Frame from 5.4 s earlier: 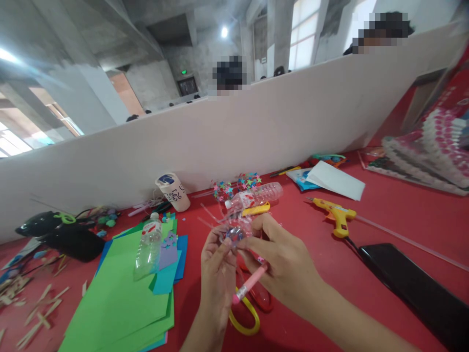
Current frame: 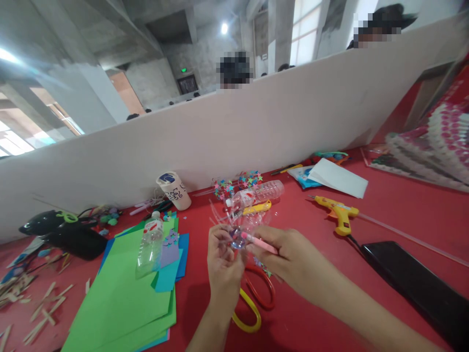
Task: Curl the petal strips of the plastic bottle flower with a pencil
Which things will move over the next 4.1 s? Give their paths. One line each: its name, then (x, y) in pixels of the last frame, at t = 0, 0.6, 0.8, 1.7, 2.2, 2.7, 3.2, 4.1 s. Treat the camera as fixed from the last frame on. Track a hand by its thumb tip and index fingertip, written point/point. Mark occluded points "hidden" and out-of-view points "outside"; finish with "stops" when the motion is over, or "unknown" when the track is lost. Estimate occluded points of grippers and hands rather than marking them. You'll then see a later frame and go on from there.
pink pencil: (264, 245) (263, 243) (265, 250) (266, 240) (268, 246) (267, 244) (319, 239) (287, 221)
left hand: (245, 246)/(230, 238) (244, 245)/(230, 239) (242, 246)/(227, 241) (247, 246)/(232, 241) (245, 244)/(231, 239) (247, 244)/(235, 241) (240, 244)/(223, 237) (244, 243)/(228, 229)
right hand: (256, 248)/(256, 257) (254, 242)/(248, 239) (258, 246)/(247, 239) (257, 244)/(259, 255) (257, 243)/(251, 250) (257, 243)/(252, 249) (275, 227)/(268, 220) (264, 220)/(255, 213)

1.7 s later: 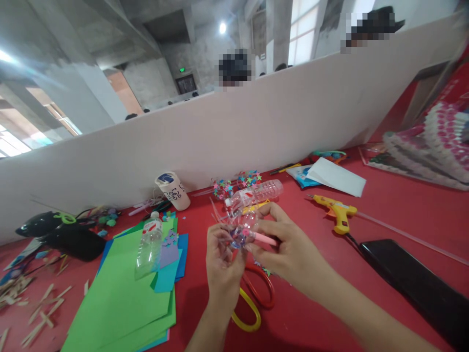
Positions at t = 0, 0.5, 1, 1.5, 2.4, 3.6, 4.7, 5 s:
clear plastic bottle flower: (237, 237) (237, 237) (237, 236) (233, 234) (237, 234) (229, 226) (233, 224) (234, 225)
pink pencil: (265, 240) (267, 245) (266, 243) (317, 238) (286, 220) (314, 223) (269, 230) (270, 233)
left hand: (246, 245)/(231, 240) (244, 244)/(231, 239) (246, 244)/(234, 241) (240, 243)/(223, 237) (243, 243)/(227, 228) (221, 229)/(216, 213) (226, 226)/(225, 216) (226, 227)/(223, 216)
right hand: (256, 243)/(258, 255) (256, 243)/(250, 250) (256, 242)/(251, 249) (274, 226)/(267, 220) (263, 219)/(254, 213) (295, 232)/(284, 248) (256, 234)/(248, 241) (259, 237)/(249, 244)

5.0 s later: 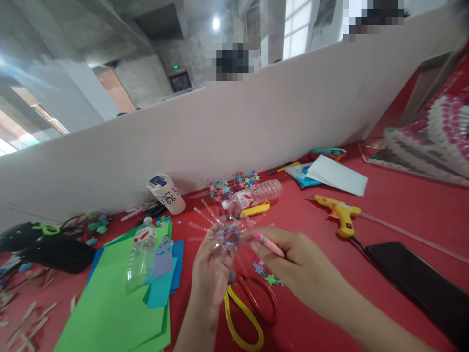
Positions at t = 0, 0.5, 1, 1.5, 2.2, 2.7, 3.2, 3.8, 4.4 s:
pink pencil: (272, 245) (268, 245) (253, 272) (250, 270) (247, 261) (250, 254) (292, 272) (280, 278) (311, 247)
left hand: (222, 237)/(219, 223) (223, 235)/(221, 221) (223, 238)/(221, 224) (224, 238)/(222, 221) (231, 236)/(230, 224) (231, 237)/(229, 227) (222, 237)/(221, 229) stops
right hand: (260, 250)/(248, 259) (255, 253)/(252, 261) (254, 267)/(241, 263) (256, 265)/(247, 263) (256, 259)/(244, 257) (257, 256)/(247, 255) (273, 248)/(257, 242) (274, 257)/(244, 238) (284, 239)/(268, 241)

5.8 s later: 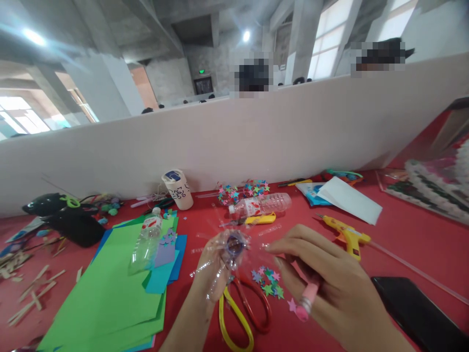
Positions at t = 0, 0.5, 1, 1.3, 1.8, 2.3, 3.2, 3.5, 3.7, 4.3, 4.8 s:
clear plastic bottle flower: (234, 246) (233, 246) (234, 249) (234, 249) (230, 245) (230, 274) (215, 305) (215, 302) (216, 304) (214, 309) (222, 304)
pink pencil: (310, 294) (327, 308) (287, 321) (279, 324) (339, 267) (281, 233) (270, 276) (272, 292) (291, 295) outside outside
left hand: (233, 239)/(233, 234) (230, 239)/(236, 239) (233, 240)/(236, 238) (234, 240)/(235, 235) (228, 238)/(227, 233) (228, 260)/(233, 262) (222, 284)/(226, 303) (220, 286)/(222, 309) (223, 290)/(224, 312) (219, 282)/(224, 308) (217, 292)/(226, 291)
right hand: (284, 262)/(270, 263) (285, 268)/(270, 266) (277, 279)/(255, 286) (277, 282)/(252, 282) (312, 245)/(290, 237) (264, 237)/(261, 241) (271, 301)/(253, 281) (262, 302)/(250, 273) (279, 299)/(266, 293) (246, 335)/(231, 339) (257, 336)/(244, 337)

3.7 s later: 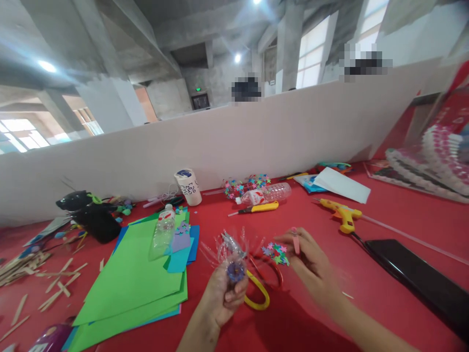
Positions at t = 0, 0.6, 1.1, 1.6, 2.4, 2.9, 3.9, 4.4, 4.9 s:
clear plastic bottle flower: (235, 267) (234, 268) (241, 265) (238, 258) (237, 254) (231, 240) (248, 211) stops
pink pencil: (297, 244) (279, 307) (289, 309) (297, 304) (273, 314) (264, 228) (287, 197) (292, 194) (293, 193)
left hand: (240, 257)/(243, 271) (236, 252)/(242, 271) (235, 261)/(242, 257) (231, 257)/(236, 244) (234, 254)/(238, 253) (226, 242)/(228, 239) (238, 221)/(243, 214) (240, 220)/(245, 214) (239, 215)/(242, 212)
right hand: (288, 250)/(277, 247) (264, 279)/(252, 282) (273, 281)/(263, 280) (278, 279)/(266, 269) (267, 289)/(250, 285) (248, 231)/(253, 240) (266, 200)/(262, 204) (270, 199)/(274, 204) (273, 201)/(275, 204)

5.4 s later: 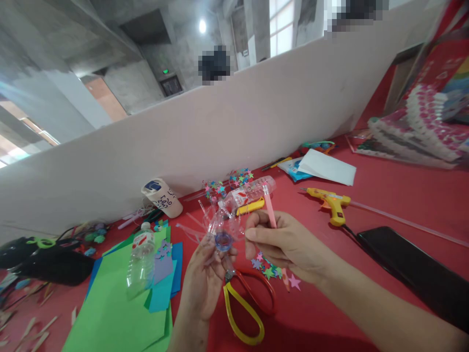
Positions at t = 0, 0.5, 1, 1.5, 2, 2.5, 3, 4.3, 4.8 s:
clear plastic bottle flower: (223, 240) (218, 238) (220, 239) (219, 241) (219, 243) (221, 251) (219, 252) stops
pink pencil: (273, 217) (277, 215) (276, 221) (280, 216) (264, 218) (260, 237) (248, 241) (243, 236) (245, 235)
left hand: (217, 241)/(219, 236) (211, 240)/(215, 240) (213, 241)/(220, 241) (211, 242)/(215, 235) (213, 242)/(220, 234) (222, 251)/(223, 247) (223, 245)/(227, 247) (217, 251)/(219, 245) (219, 247)/(220, 244)
right hand: (245, 231)/(251, 234) (250, 226)/(243, 221) (246, 238)/(243, 234) (253, 225)/(254, 231) (259, 229)/(245, 234) (244, 256)/(240, 259) (236, 262)/(229, 269) (233, 259)/(235, 264) (234, 257)/(245, 266)

